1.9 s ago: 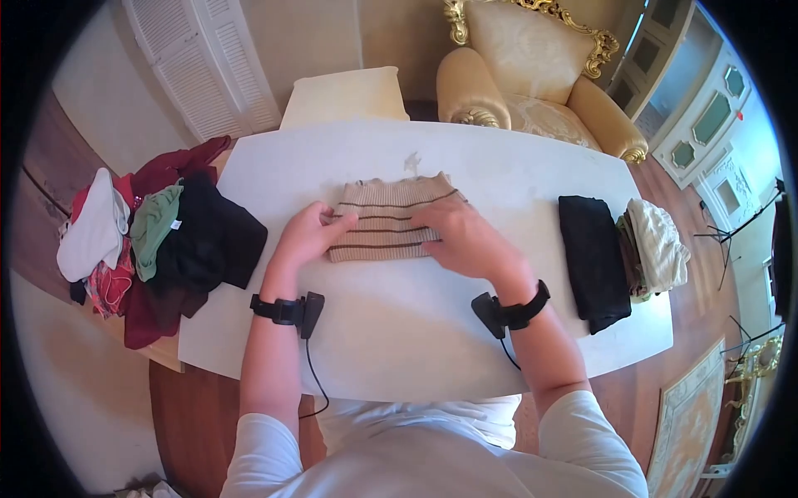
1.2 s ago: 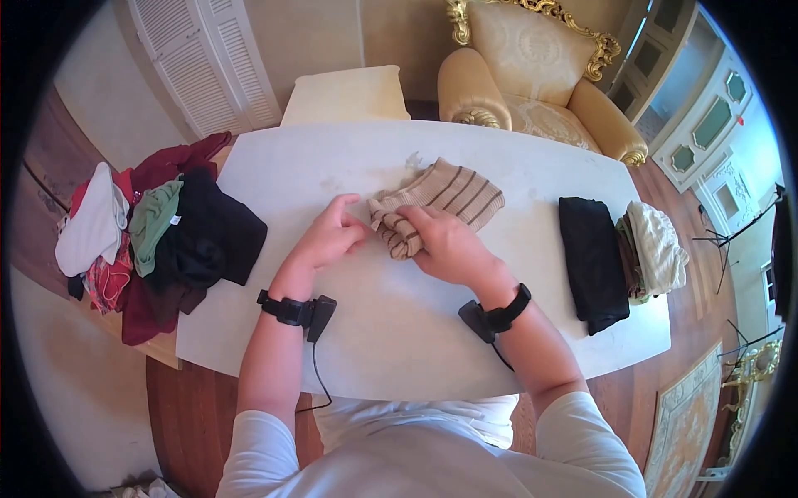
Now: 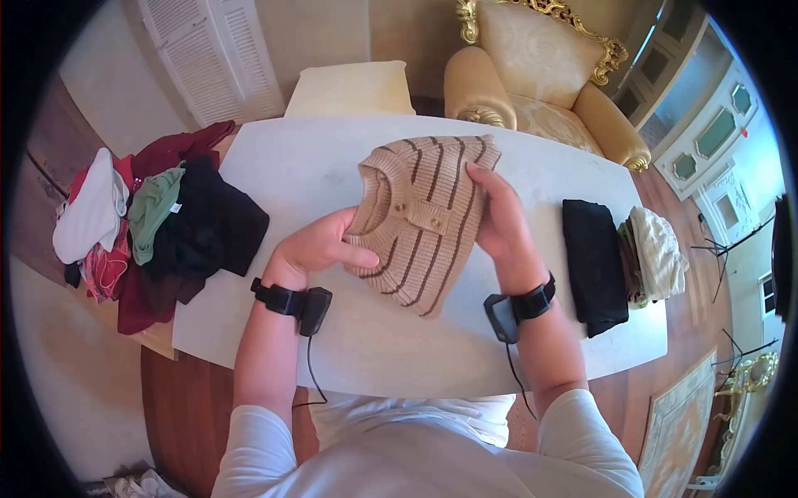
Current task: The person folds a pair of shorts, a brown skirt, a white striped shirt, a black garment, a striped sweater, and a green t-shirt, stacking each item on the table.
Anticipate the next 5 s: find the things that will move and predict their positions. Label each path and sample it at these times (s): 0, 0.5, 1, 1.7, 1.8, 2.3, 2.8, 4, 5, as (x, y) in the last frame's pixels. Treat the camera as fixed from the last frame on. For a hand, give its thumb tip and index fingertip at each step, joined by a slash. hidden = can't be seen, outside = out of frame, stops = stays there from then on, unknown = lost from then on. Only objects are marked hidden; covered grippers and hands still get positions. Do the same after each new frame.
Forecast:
beige striped sweater: (420, 222) (407, 225) (411, 236) (412, 227) (411, 227) (413, 230) (413, 232) (414, 230) (412, 251)
left hand: (376, 262)/(397, 216) (346, 183)/(326, 170) (368, 213)/(341, 201) (357, 197)/(340, 206) (356, 195)/(341, 204) (373, 202)/(339, 215) (374, 217)/(345, 221) (371, 209)/(341, 207) (370, 204)/(380, 197)
right hand: (472, 164)/(456, 160) (484, 190)/(483, 187) (465, 222)/(476, 222) (460, 196)/(471, 203) (459, 198)/(471, 204) (459, 199)/(470, 208) (462, 190)/(465, 210) (456, 200)/(474, 206) (466, 221)/(454, 201)

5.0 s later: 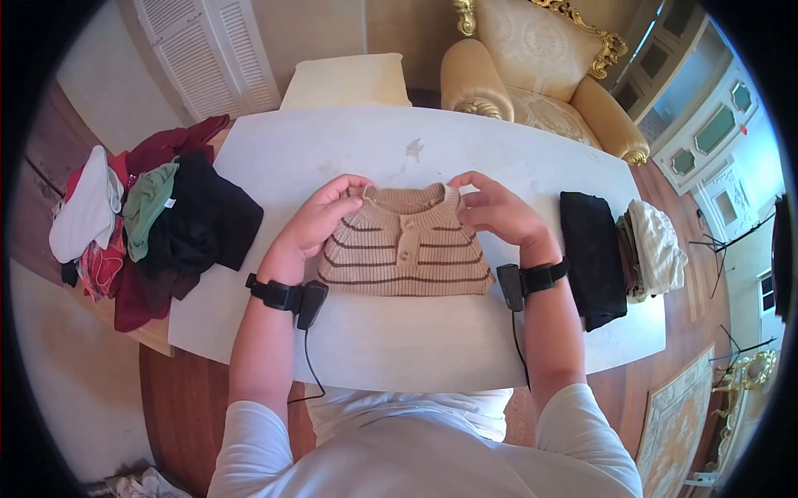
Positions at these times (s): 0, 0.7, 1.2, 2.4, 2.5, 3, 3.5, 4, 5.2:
left hand: (363, 196)/(373, 189) (370, 196)/(368, 201) (376, 228)/(373, 199) (373, 220)/(364, 192) (374, 220)/(365, 198) (376, 214)/(371, 216) (371, 210)/(375, 203) (369, 212)/(382, 190) (373, 211)/(381, 201)
right hand: (461, 213)/(449, 192) (446, 206)/(450, 207) (459, 210)/(452, 200) (458, 208)/(457, 201) (458, 208)/(456, 202) (455, 213)/(451, 206) (455, 213)/(451, 206) (455, 212)/(451, 208) (458, 230)/(468, 206)

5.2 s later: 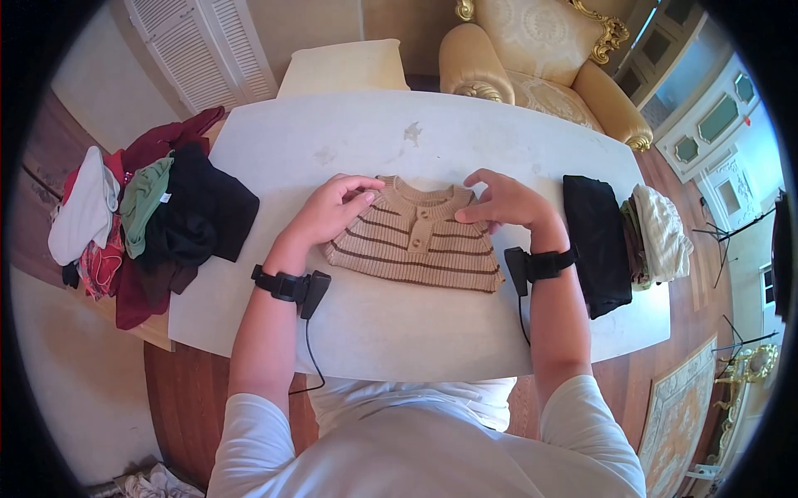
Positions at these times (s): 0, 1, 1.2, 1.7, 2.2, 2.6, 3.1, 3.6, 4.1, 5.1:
beige striped sweater: (416, 237) (406, 222) (402, 216) (405, 212) (406, 215) (409, 227) (411, 242) (414, 277) (409, 284) (459, 232)
left hand: (372, 196)/(380, 186) (356, 185)/(361, 175) (351, 183)/(355, 173) (362, 189)/(331, 179) (367, 200)/(362, 187) (373, 212)/(385, 176) (373, 187)/(386, 183) (393, 217)/(410, 207) (392, 216)/(404, 204) (338, 164)/(361, 171)
right hand: (459, 215)/(470, 190) (452, 216)/(468, 211) (446, 204)/(460, 205) (460, 202)/(479, 195) (454, 215)/(468, 206) (450, 197)/(458, 161) (456, 200)/(448, 189) (426, 256)/(430, 250) (412, 262)/(412, 254) (481, 205)/(477, 191)

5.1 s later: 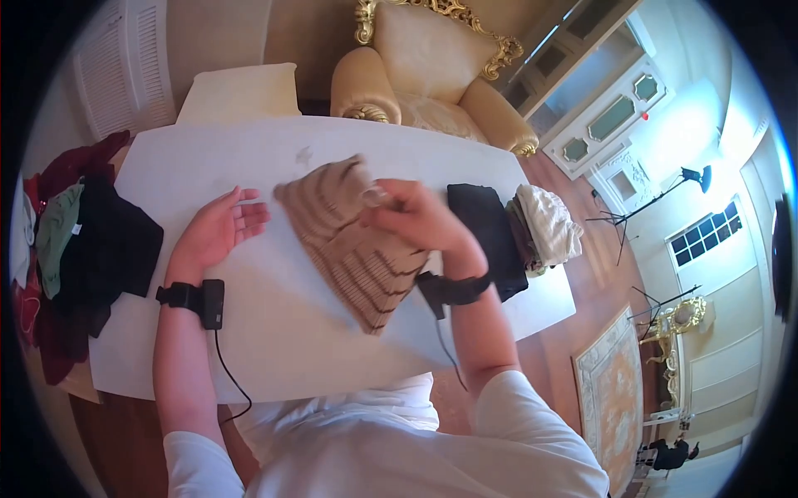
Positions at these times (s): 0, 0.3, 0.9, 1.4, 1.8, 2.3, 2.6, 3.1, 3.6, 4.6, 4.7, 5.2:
beige striped sweater: (352, 240) (468, 214) (499, 230) (501, 229) (499, 232) stops
right hand: (369, 216)/(364, 204) (479, 188)/(475, 175) (512, 215)/(518, 211) (514, 211)/(511, 203) (509, 218)/(517, 210) (519, 236)/(532, 220) (501, 262)/(511, 260) (479, 210)/(493, 190) (403, 231)/(405, 183) (314, 189)/(301, 209) (312, 191)/(302, 212) (297, 205)/(296, 219)

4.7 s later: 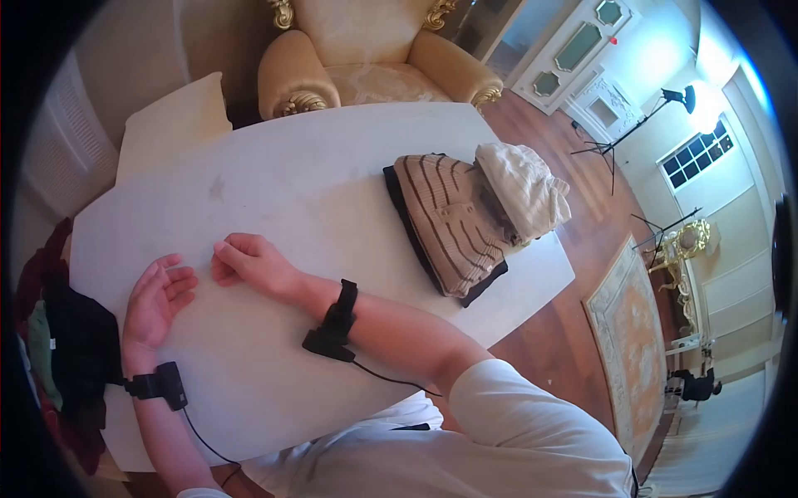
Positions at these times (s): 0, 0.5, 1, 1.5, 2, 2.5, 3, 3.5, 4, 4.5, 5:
right hand: (218, 242)/(218, 265) (211, 260)/(217, 273) (263, 264)/(257, 255) (506, 229)/(515, 172) (517, 216)/(505, 180) (517, 224)/(505, 185) (512, 234)/(502, 186) (508, 252)/(504, 190) (507, 233)/(504, 187) (527, 217)/(506, 183) (515, 227)/(507, 184)

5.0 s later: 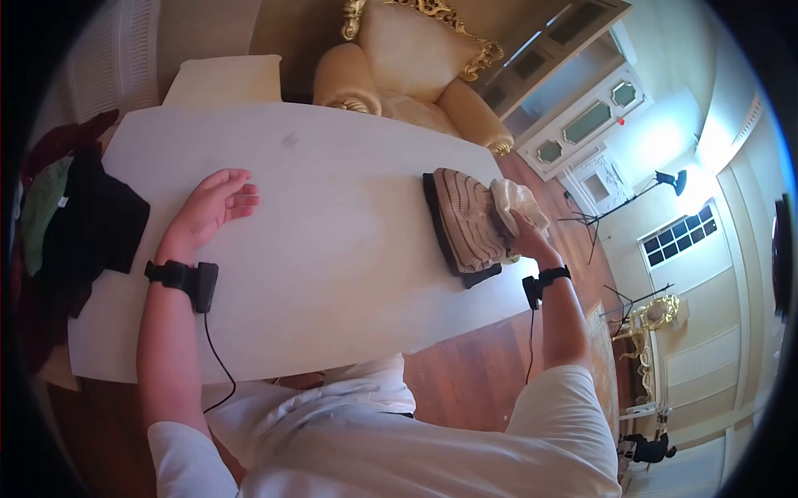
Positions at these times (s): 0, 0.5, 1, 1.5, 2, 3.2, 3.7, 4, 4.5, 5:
green t-shirt: (44, 207) (44, 207) (44, 207) (44, 207) (44, 207) (45, 192) (35, 199) (53, 172) (152, 214) (250, 246)
left hand: (242, 175)/(250, 177) (241, 173)/(250, 178) (240, 176)/(247, 177) (241, 175)/(250, 178) (244, 177)/(249, 178) (45, 236)/(32, 211) unknown
right hand: (510, 243)/(509, 210) (512, 237)/(512, 209) (372, 169)/(371, 147) (297, 170)/(296, 161) (284, 177)/(287, 164) (279, 177)/(275, 180) (277, 178)/(274, 181) (276, 179)/(273, 182) (265, 199)/(260, 187) (265, 205)/(258, 191)

